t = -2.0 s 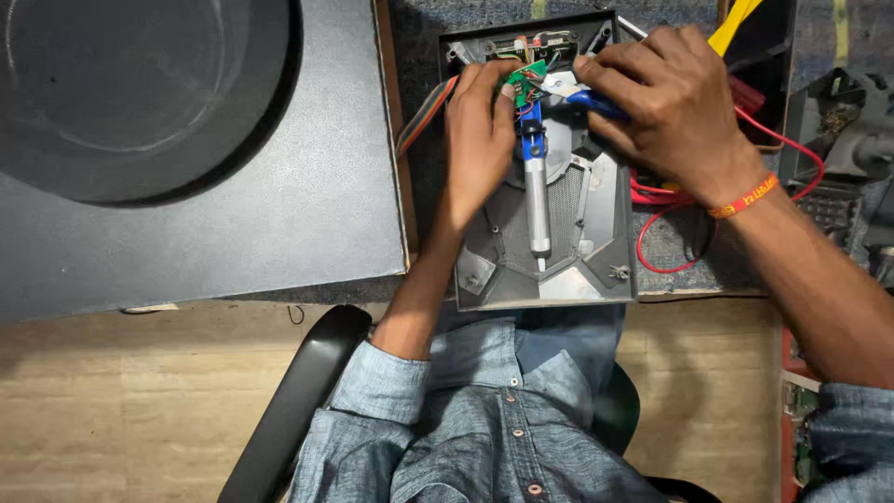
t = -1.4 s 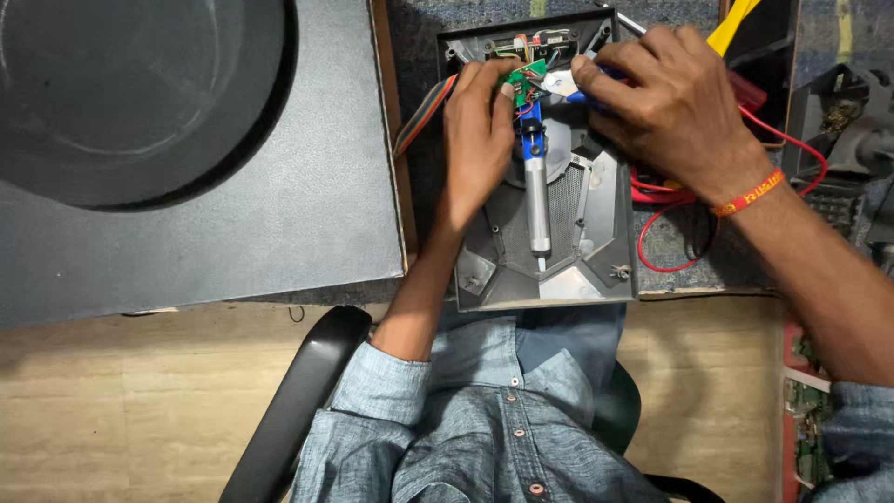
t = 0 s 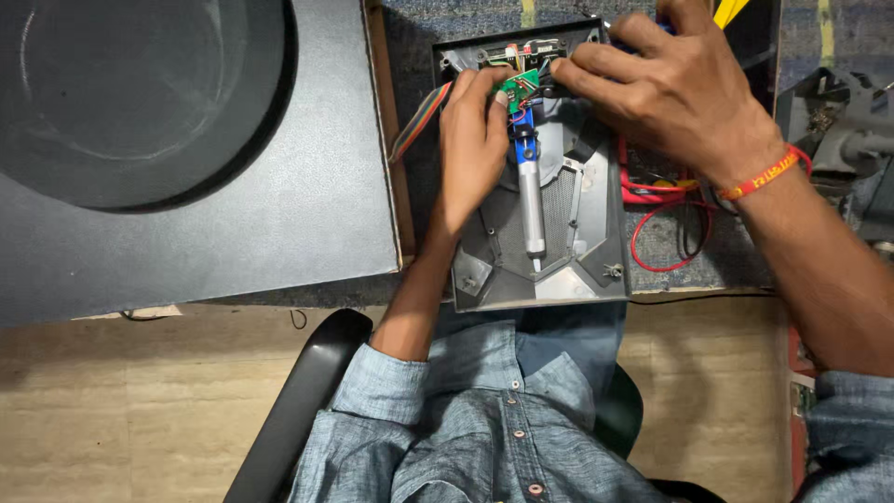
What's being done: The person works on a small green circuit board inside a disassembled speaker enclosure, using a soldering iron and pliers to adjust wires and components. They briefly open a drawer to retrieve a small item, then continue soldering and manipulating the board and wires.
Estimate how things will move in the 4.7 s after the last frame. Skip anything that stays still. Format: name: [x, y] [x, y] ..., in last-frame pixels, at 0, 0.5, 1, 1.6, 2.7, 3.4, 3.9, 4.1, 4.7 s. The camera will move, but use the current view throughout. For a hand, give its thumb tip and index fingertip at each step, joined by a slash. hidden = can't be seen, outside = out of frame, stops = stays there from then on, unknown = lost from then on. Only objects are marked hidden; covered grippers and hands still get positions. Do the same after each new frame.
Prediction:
small green circuit board: [520, 89] [520, 89] [519, 89] [520, 82] [504, 107] stops
blue-handled cutting pliers: [659, 25] [650, 43] [634, 53] [628, 136] [665, 139] stops
left hand: [499, 95]/[508, 72] [497, 96]/[506, 73] [497, 96]/[508, 73] [498, 97]/[510, 62] [472, 199]/[477, 159] [456, 303]/[457, 276] [512, 317]/[518, 295] [505, 337]/[518, 309] [396, 393]/[385, 373]
right hand: [588, 86]/[565, 69] [590, 95]/[559, 73] [588, 103]/[551, 72] [620, 158]/[628, 99] [514, 68]/[518, 54] unknown

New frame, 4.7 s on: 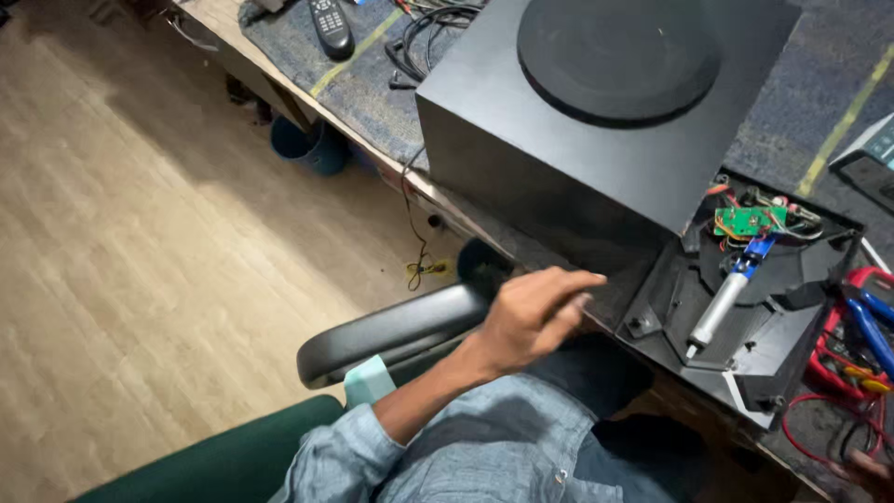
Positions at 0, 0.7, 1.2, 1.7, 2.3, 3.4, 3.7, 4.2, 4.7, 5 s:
left hand: [581, 302]/[595, 277] [599, 287]/[612, 277] [544, 273]/[529, 267] [572, 305]/[552, 251] [412, 187]/[395, 174] [244, 35]/[261, 52] [230, 4]/[250, 43] outside outside outside/[97, 1]
right hand: [893, 453]/outside outside outside outside [803, 379]/[804, 367] [311, 115]/[316, 107] [182, 104]/[189, 97] [22, 38]/[49, 41] outside outside

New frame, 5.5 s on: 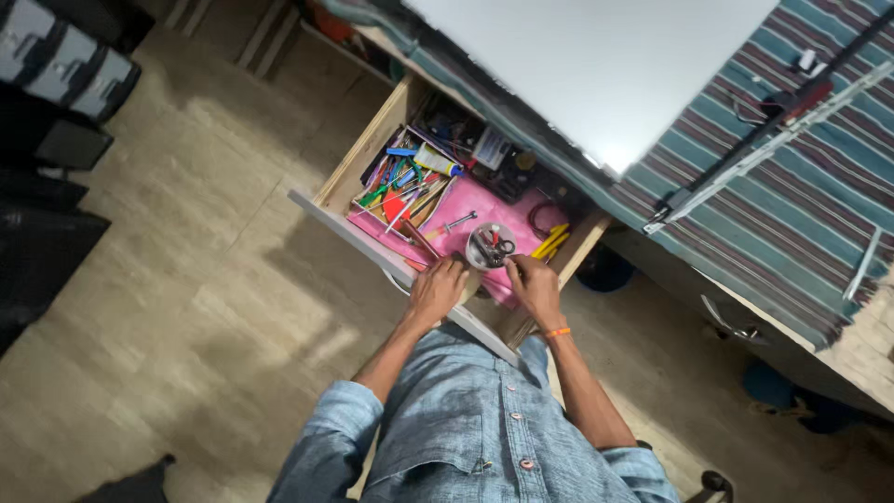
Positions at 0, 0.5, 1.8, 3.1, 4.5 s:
wooden drawer with grey front: [450, 217] [374, 189] [308, 243] hidden hidden
small blue spool of solder wire: hidden hidden [326, 251] outside hidden
left hand: [470, 270]/[462, 269] [450, 184]/[448, 179] [343, 246]/[347, 236] outside outside
right hand: [507, 261]/[511, 258] [435, 299]/[438, 295] [368, 322]/[377, 306] outside outside

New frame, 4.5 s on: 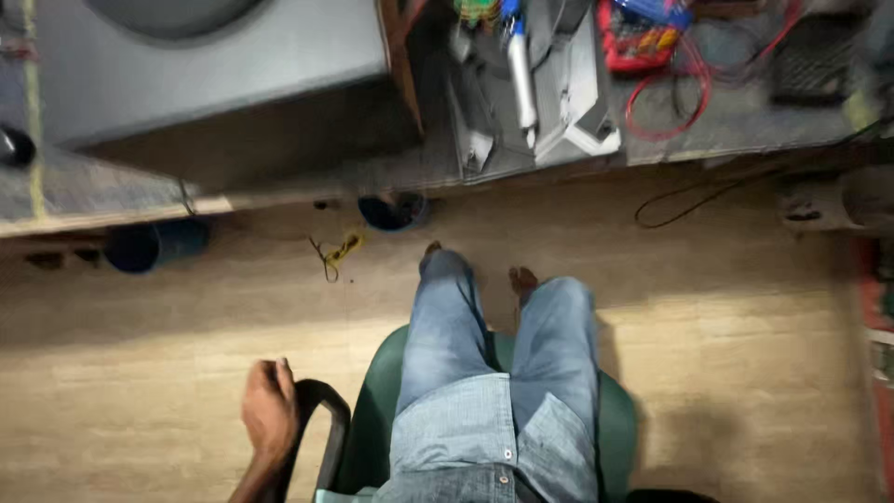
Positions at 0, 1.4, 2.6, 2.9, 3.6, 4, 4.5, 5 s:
soldering iron with grey and black handle: hidden hidden hidden hidden outside outside outside [555, 43]
small blue spool of solder wire: hidden hidden [455, 57] [441, 29] [509, 87] [474, 74] [435, 52] hidden
left hand: [283, 358]/[279, 369] [406, 201]/[398, 203] [462, 39]/[454, 39] [451, 10]/[446, 13] [542, 73]/[544, 73] [493, 52]/[486, 37] [441, 28]/[432, 29] [438, 26]/[432, 31]
right hand: [672, 415]/[706, 404] [615, 156]/[605, 145] unknown

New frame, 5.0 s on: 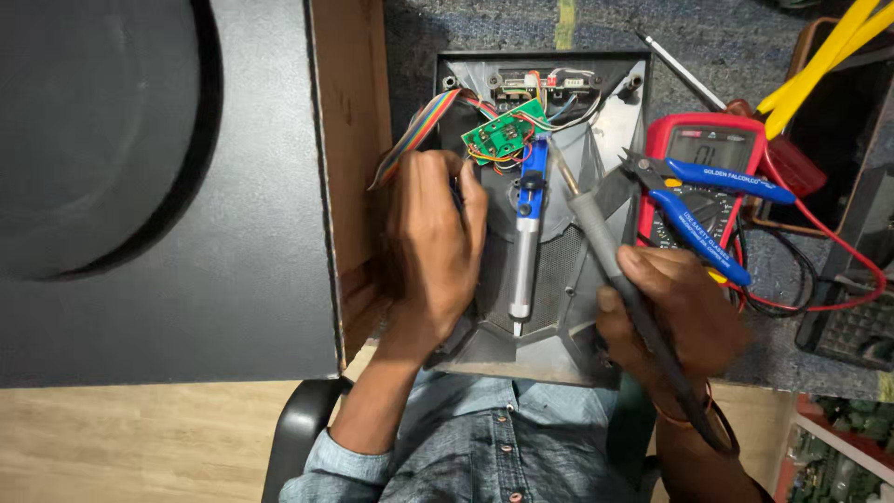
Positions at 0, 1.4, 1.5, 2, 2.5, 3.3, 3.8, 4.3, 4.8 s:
small green circuit board: [504, 131] [492, 133] [492, 129] [506, 125] [506, 125] [503, 107] [509, 128] [536, 155] [542, 151]
soldering iron with grey and black handle: [612, 263] [635, 262] [635, 263] [642, 261] [789, 260] outside hidden hidden hidden
left hand: [469, 170]/[458, 174] [491, 209]/[500, 187] [490, 209]/[500, 185] [494, 196]/[488, 180] [518, 230]/[509, 207] [502, 149]/[503, 92] [504, 164]/[503, 137] [497, 187]/[506, 166] [493, 188]/[514, 151]
right hand: [607, 282]/[630, 252] [631, 302]/[667, 267] [630, 303]/[666, 269] [639, 307]/[675, 270] [792, 367]/[804, 339] outside outside/[874, 370] [554, 200]/[556, 145] [547, 185]/[546, 143]

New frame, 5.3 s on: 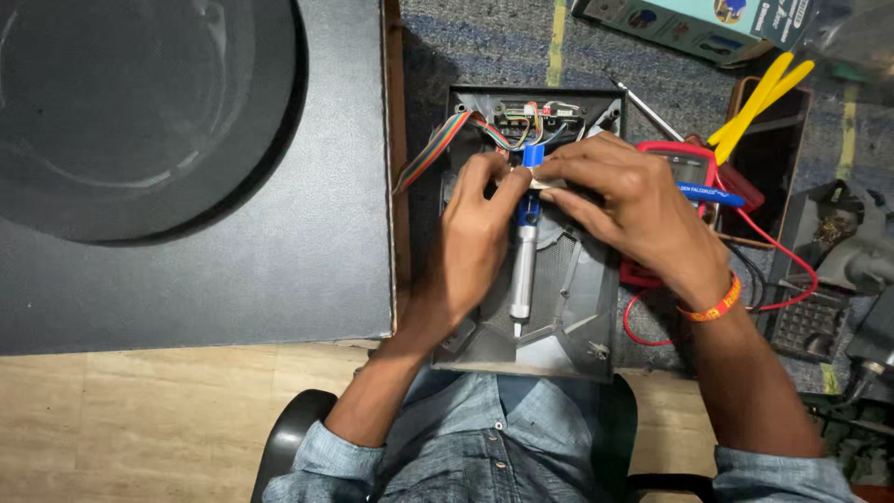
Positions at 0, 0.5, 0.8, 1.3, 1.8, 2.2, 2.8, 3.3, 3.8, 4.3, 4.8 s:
small green circuit board: [539, 179] [534, 158] [510, 146] [508, 126] [518, 128] [516, 128] [504, 123] [508, 122] stops
blue-handled cutting pliers: [705, 194] [705, 194] [705, 194] [705, 194] [705, 194] [705, 194] [705, 194] [681, 183] [611, 172] [565, 161] [570, 164]
left hand: [496, 208]/[525, 169] [514, 184]/[519, 145] [516, 161]/[521, 141] [511, 140]/[519, 127] [517, 142]/[522, 123] [516, 144]/[521, 122] [506, 138]/[512, 120] stops
right hand: [550, 200]/[544, 169] [568, 168]/[562, 145] [551, 130]/[543, 108] [543, 106]/[530, 92] [546, 132]/[547, 97] [551, 126]/[550, 95] [630, 226]/[658, 155] [664, 197]/[686, 156] [593, 192]/[607, 127] [553, 180]/[568, 128] [557, 181]/[574, 139]

